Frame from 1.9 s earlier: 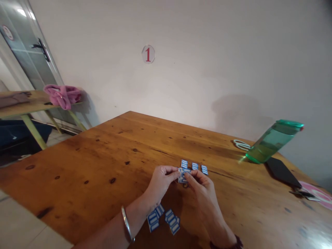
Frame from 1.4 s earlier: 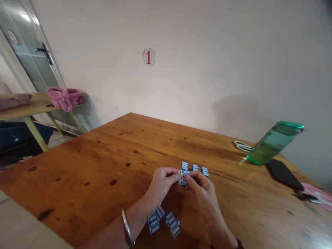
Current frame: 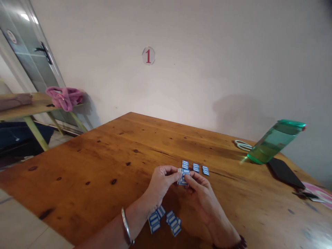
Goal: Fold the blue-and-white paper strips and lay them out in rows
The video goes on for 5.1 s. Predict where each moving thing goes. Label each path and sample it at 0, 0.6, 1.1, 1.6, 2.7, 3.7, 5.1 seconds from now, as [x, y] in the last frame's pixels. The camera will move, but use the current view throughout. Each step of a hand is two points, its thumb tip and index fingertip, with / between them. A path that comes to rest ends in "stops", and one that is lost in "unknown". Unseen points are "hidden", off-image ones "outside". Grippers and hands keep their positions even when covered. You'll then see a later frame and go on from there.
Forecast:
left hand: [184, 174]/[184, 178] [186, 175]/[185, 176] [187, 178]/[185, 179] [188, 179]/[186, 180] [188, 181]/[185, 181] [188, 178]/[184, 179] [184, 176]/[181, 178]
right hand: [186, 175]/[185, 177] [187, 175]/[188, 175] [188, 178]/[188, 177] [189, 179]/[188, 178] [189, 180]/[187, 177] [188, 179]/[187, 177] [183, 175]/[184, 180]

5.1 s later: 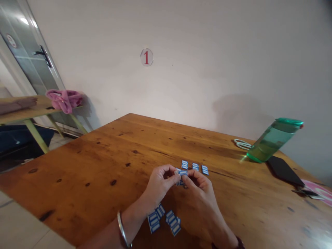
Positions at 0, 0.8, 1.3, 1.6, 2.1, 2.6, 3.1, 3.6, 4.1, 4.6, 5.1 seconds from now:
blue-and-white paper strip bundle: [182, 177] [176, 178] [171, 190] [171, 189] [171, 190] [171, 189] [172, 187] [166, 189] [166, 191] [174, 185] [215, 181]
left hand: [183, 176]/[180, 178] [174, 180]/[178, 181] [159, 200]/[161, 180] [159, 208]/[165, 184] [157, 211]/[166, 185] [158, 213]/[167, 186] [159, 197]/[159, 181] [166, 193]/[164, 193] [164, 189]/[164, 192] [171, 181]/[173, 184] [163, 164]/[166, 164]
right hand: [181, 175]/[183, 180] [177, 179]/[177, 184] [175, 189]/[172, 193] [176, 189]/[171, 192] [176, 189]/[170, 193] [176, 190]/[170, 193] [173, 188]/[170, 192] [164, 191]/[163, 195] [169, 188]/[169, 192] [177, 182]/[178, 188] [217, 179]/[223, 187]

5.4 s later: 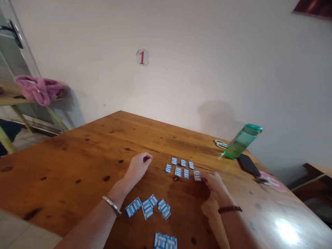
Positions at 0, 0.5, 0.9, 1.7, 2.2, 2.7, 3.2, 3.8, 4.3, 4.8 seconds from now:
blue-and-white paper strip: [147, 210] [147, 210] [147, 210] [147, 210] [147, 210] [147, 210] [147, 210] [148, 208] [148, 190] [149, 192]
blue-and-white paper strip: [153, 201] [153, 201] [153, 201] [153, 201] [153, 201] [153, 201] [153, 201] [153, 201] [153, 185] [153, 186]
blue-and-white paper strip: [133, 207] [133, 207] [133, 207] [133, 207] [133, 207] [133, 207] [133, 207] [135, 197] [136, 191] hidden
left hand: [150, 159]/[153, 160] [151, 161]/[154, 162] [151, 161]/[154, 163] [152, 162]/[154, 164] [153, 162]/[156, 165] [153, 163]/[156, 166] [151, 158]/[154, 160] [146, 241]/[157, 210] [145, 224]/[154, 195] [139, 206]/[148, 188]
right hand: [200, 174]/[205, 179] [200, 175]/[198, 179] [199, 176]/[197, 177] [199, 175]/[198, 177] [199, 175]/[196, 176] [199, 177]/[196, 176] [197, 170]/[195, 171] [193, 168]/[191, 169] [170, 202]/[162, 195] [169, 203]/[166, 202]

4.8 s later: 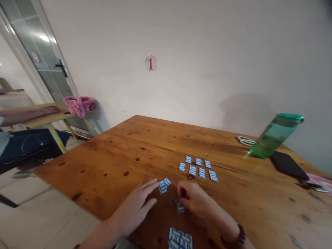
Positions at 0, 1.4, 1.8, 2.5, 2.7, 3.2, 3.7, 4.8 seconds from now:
blue-and-white paper strip: [163, 187] [163, 187] [164, 188] [180, 169] [183, 174] [195, 165] [200, 162] [198, 164]
blue-and-white paper strip: [167, 182] [167, 182] [168, 183] [181, 168] [183, 175] [185, 171] [185, 172] [176, 160]
left hand: [154, 199]/[161, 184] [155, 180]/[157, 178] [165, 180]/[170, 182] [177, 176]/[186, 166] [181, 176]/[189, 160] [174, 162]/[177, 162] [183, 170]/[186, 165] [173, 152]/[177, 157]
right hand: [183, 201]/[180, 199] [177, 185]/[168, 182] [177, 187]/[168, 183] [178, 175]/[176, 175] [183, 172]/[182, 175] [196, 165]/[195, 168] [203, 161]/[202, 166] [198, 165]/[199, 166]

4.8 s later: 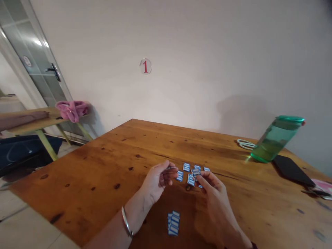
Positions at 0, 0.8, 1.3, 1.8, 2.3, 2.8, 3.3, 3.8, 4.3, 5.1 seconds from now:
blue-and-white paper strip: [196, 174] [185, 183] [188, 179] [187, 181] [187, 181] [186, 182] [185, 182] [186, 183] [191, 180] [190, 180]
blue-and-white paper strip: [172, 170] [178, 178] [180, 178] [182, 181] [184, 182] [184, 182] [184, 182] [185, 183] [191, 180] [190, 181]
blue-and-white paper strip: [145, 201] [145, 201] [145, 201] [145, 201] [145, 201] [145, 201] [145, 201] [145, 201] [145, 201] [160, 193]
left hand: [169, 161]/[173, 166] [184, 181]/[182, 178] [183, 179]/[181, 178] [187, 183]/[189, 182] [186, 178]/[186, 181] [186, 181]/[188, 184] [186, 181]/[188, 186] [178, 175]/[181, 176] [142, 194]/[149, 190] [159, 192]/[162, 192]
right hand: [196, 175]/[197, 177] [186, 180]/[188, 187] [190, 178]/[193, 185] [188, 179]/[189, 185] [189, 179]/[190, 186] [188, 181]/[189, 188] [187, 181]/[188, 188] [186, 180]/[187, 185] [192, 179]/[193, 184] [190, 179]/[191, 183]

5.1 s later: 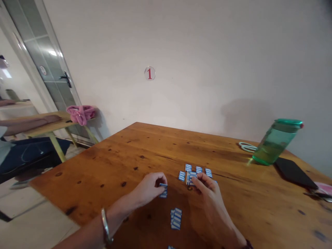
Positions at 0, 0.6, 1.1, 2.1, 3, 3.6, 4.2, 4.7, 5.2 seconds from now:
blue-and-white paper strip: [191, 178] [189, 180] [190, 180] [188, 180] [189, 181] [188, 181] [188, 180] [172, 168] [170, 167]
blue-and-white paper strip: [191, 178] [188, 180] [189, 180] [187, 180] [188, 181] [188, 181] [188, 180] [172, 168] [170, 167]
blue-and-white paper strip: [163, 190] [183, 178] [184, 180] [184, 180] [187, 181] [188, 181] [188, 180] [172, 168] [170, 167]
left hand: [163, 190]/[165, 190] [187, 176]/[189, 179] [187, 177]/[187, 181] [187, 180]/[187, 179] [190, 179]/[191, 181] [191, 180]/[192, 181] [190, 180]/[191, 182] [174, 167]/[171, 167] [171, 166]/[170, 166]
right hand: [191, 177]/[193, 182] [188, 178]/[190, 182] [189, 178]/[190, 182] [188, 179]/[190, 184] [189, 178]/[191, 183] [189, 178]/[191, 183] [188, 178]/[191, 183] [180, 199]/[179, 199] [180, 221]/[171, 215]

